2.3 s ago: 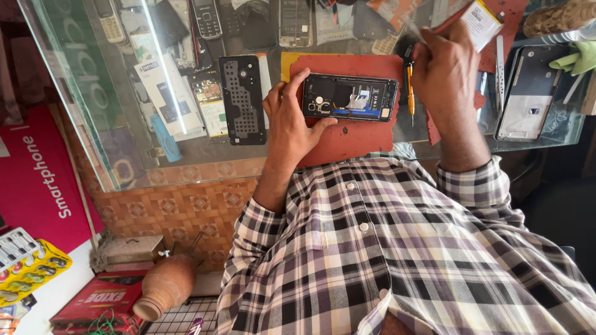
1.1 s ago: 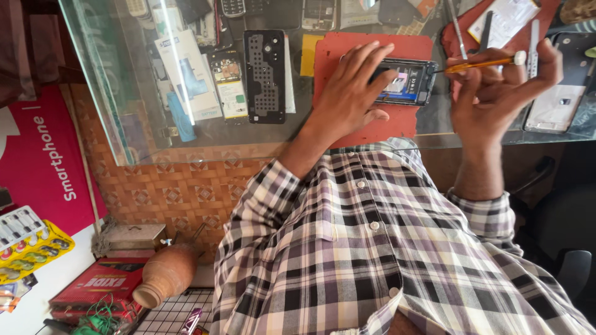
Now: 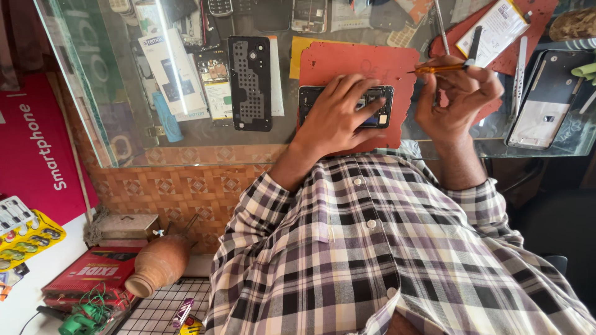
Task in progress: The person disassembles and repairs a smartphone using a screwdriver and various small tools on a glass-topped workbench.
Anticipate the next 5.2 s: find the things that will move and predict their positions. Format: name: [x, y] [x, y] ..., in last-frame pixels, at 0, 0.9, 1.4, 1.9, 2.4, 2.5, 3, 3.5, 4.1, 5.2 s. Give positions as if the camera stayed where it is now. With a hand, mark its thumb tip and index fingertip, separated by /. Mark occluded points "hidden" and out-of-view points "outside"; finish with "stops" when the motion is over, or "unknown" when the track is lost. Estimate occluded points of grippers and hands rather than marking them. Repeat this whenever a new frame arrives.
orange precision screwdriver: [441, 68] [415, 92] [408, 90] [402, 90] [404, 84] [401, 86] [397, 90] [418, 83] [417, 87] [414, 88]
left hand: [380, 133]/[378, 103] [345, 92]/[340, 88] [331, 113]/[324, 112] [332, 112]/[325, 112] [331, 112]/[324, 112] [330, 112]/[323, 112] [331, 112]/[324, 112] [331, 110]/[324, 108] stops
right hand: [431, 74]/[465, 68] [407, 95]/[434, 96] [403, 95]/[428, 93] [389, 84]/[417, 84] [394, 85]/[421, 77] [386, 96]/[419, 84] [392, 87]/[413, 83] [406, 86]/[440, 83] [405, 90]/[438, 89] [403, 90]/[435, 88]

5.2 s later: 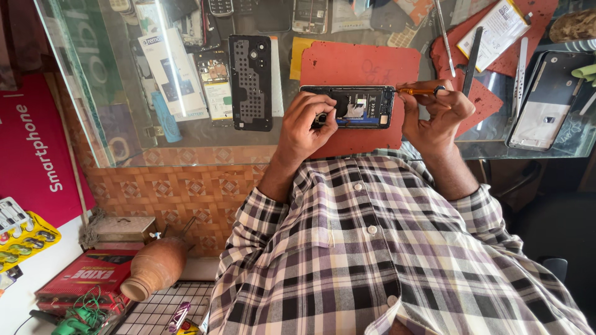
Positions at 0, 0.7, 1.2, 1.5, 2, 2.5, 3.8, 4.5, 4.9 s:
opened black smartphone: [346, 107] [347, 106] [347, 106] [347, 106] [345, 109] [346, 111] [346, 107] [338, 95] [339, 98]
orange precision screwdriver: [416, 91] [416, 90] [416, 92] [416, 92] [406, 94] [409, 93] [409, 87] [408, 102] [406, 100]
left hand: [334, 111]/[328, 109] [335, 110]/[328, 108] [336, 110]/[329, 108] [336, 110]/[329, 109] [335, 112]/[328, 112] [335, 113]/[329, 112] [358, 143]/[358, 139] [350, 118]/[346, 122] [356, 129]/[352, 120]
right hand: [405, 93]/[438, 92] [405, 91]/[436, 92] [404, 92]/[437, 93] [404, 92]/[435, 94] [392, 101]/[423, 99] [393, 88]/[425, 85] [394, 82]/[428, 79] [400, 105]/[430, 98] [398, 104]/[427, 100]

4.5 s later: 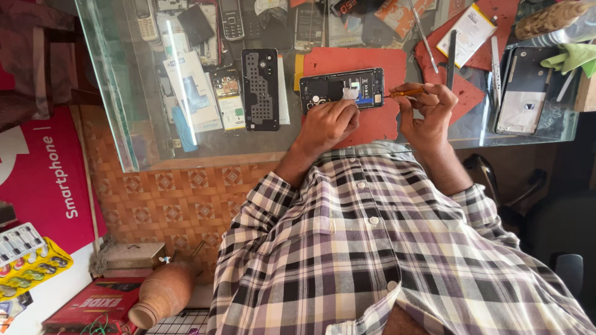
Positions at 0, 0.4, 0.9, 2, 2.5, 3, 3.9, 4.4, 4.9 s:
orange precision screwdriver: [406, 93] [404, 91] [400, 113] [401, 92] [396, 95] [396, 95] [392, 88] [392, 85] [425, 84]
left hand: [354, 113]/[351, 115] [360, 122]/[355, 114] [367, 117]/[348, 94] [370, 100]/[379, 75] [366, 101]/[375, 77] [278, 86]/[276, 77] [263, 99]/[257, 102] [262, 98]/[256, 102] [267, 103]/[260, 102]
right hand: [400, 97]/[425, 87] [398, 97]/[423, 88] [393, 116]/[426, 113] [400, 95]/[414, 86] [388, 98]/[410, 83] [379, 91]/[405, 83] [389, 98]/[407, 87] [390, 100]/[403, 84] [413, 88]/[451, 79]

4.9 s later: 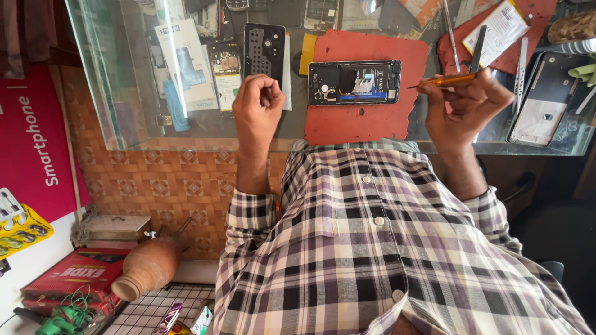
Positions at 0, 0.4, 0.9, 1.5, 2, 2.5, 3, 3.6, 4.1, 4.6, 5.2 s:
orange precision screwdriver: [449, 81] [413, 113] [409, 124] [406, 119] [409, 97] [412, 96] [406, 99] [420, 94] [420, 97] [408, 100] [407, 96]
left hand: [275, 85]/[268, 83] [342, 114]/[332, 106] [371, 126]/[364, 116] [374, 118]/[363, 109] [392, 108]/[390, 82] [386, 103]/[392, 87] [380, 103]/[385, 89] [391, 112]/[386, 96] [389, 106]/[382, 104] [392, 118]/[388, 96] [383, 111]/[380, 86]
right hand: [434, 83]/[479, 78] [399, 119]/[449, 111] [394, 124]/[434, 118] [396, 122]/[430, 122] [412, 102]/[433, 90] [413, 101]/[432, 90] [406, 104]/[427, 94] [413, 101]/[451, 82] [413, 103]/[449, 89] [406, 105]/[426, 89] [404, 102]/[425, 88]

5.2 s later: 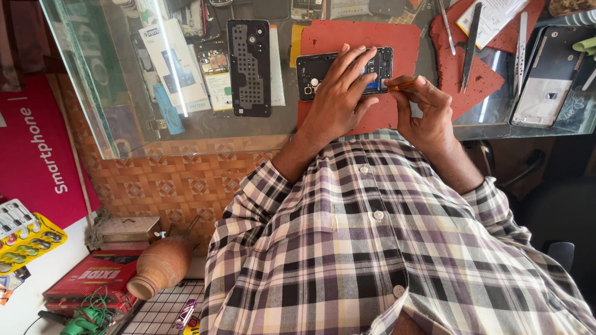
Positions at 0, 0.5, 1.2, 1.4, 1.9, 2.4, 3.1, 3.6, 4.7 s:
orange precision screwdriver: [400, 87] [405, 88] [412, 90] [413, 90] [409, 95] [399, 92] [403, 91] [400, 95] [391, 92]
left hand: [378, 103]/[373, 78] [379, 104]/[376, 80] [386, 100]/[378, 97] [384, 98]/[378, 97] [387, 100]/[375, 98] [385, 107]/[380, 84] [379, 101]/[376, 80] [383, 101]/[384, 75] [383, 102]/[384, 74]
right hand: [398, 93]/[418, 78] [394, 93]/[422, 82] [402, 98]/[438, 89] [403, 98]/[440, 91] [398, 101]/[434, 93] [399, 96]/[415, 82] [387, 92]/[414, 83] [386, 90]/[416, 78] [388, 99]/[403, 87]

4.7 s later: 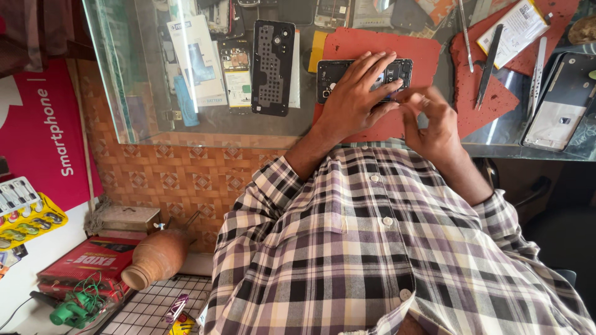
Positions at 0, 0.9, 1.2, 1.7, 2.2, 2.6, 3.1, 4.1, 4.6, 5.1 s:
opened black smartphone: [364, 82] [380, 79] stops
orange precision screwdriver: [406, 99] [477, 80] [468, 82] [457, 81] [457, 83] [395, 87] [365, 87] [351, 90] [354, 95] [354, 100]
left hand: [396, 109]/[399, 81] [408, 106]/[416, 71] [263, 71]/[262, 65] [259, 98]/[256, 98] [267, 105]/[258, 111] [270, 105]/[262, 111] [270, 105]/[261, 107] [326, 101]/[314, 90] [333, 100]/[321, 90] [334, 100]/[321, 88]
right hand: [402, 105]/[419, 94] [460, 86]/[522, 76] [454, 90]/[513, 75] [441, 88]/[489, 76] [442, 92]/[489, 78] [390, 95]/[419, 76] [363, 95]/[378, 76] [354, 97]/[361, 84] [346, 97]/[355, 85] [347, 98]/[357, 83]

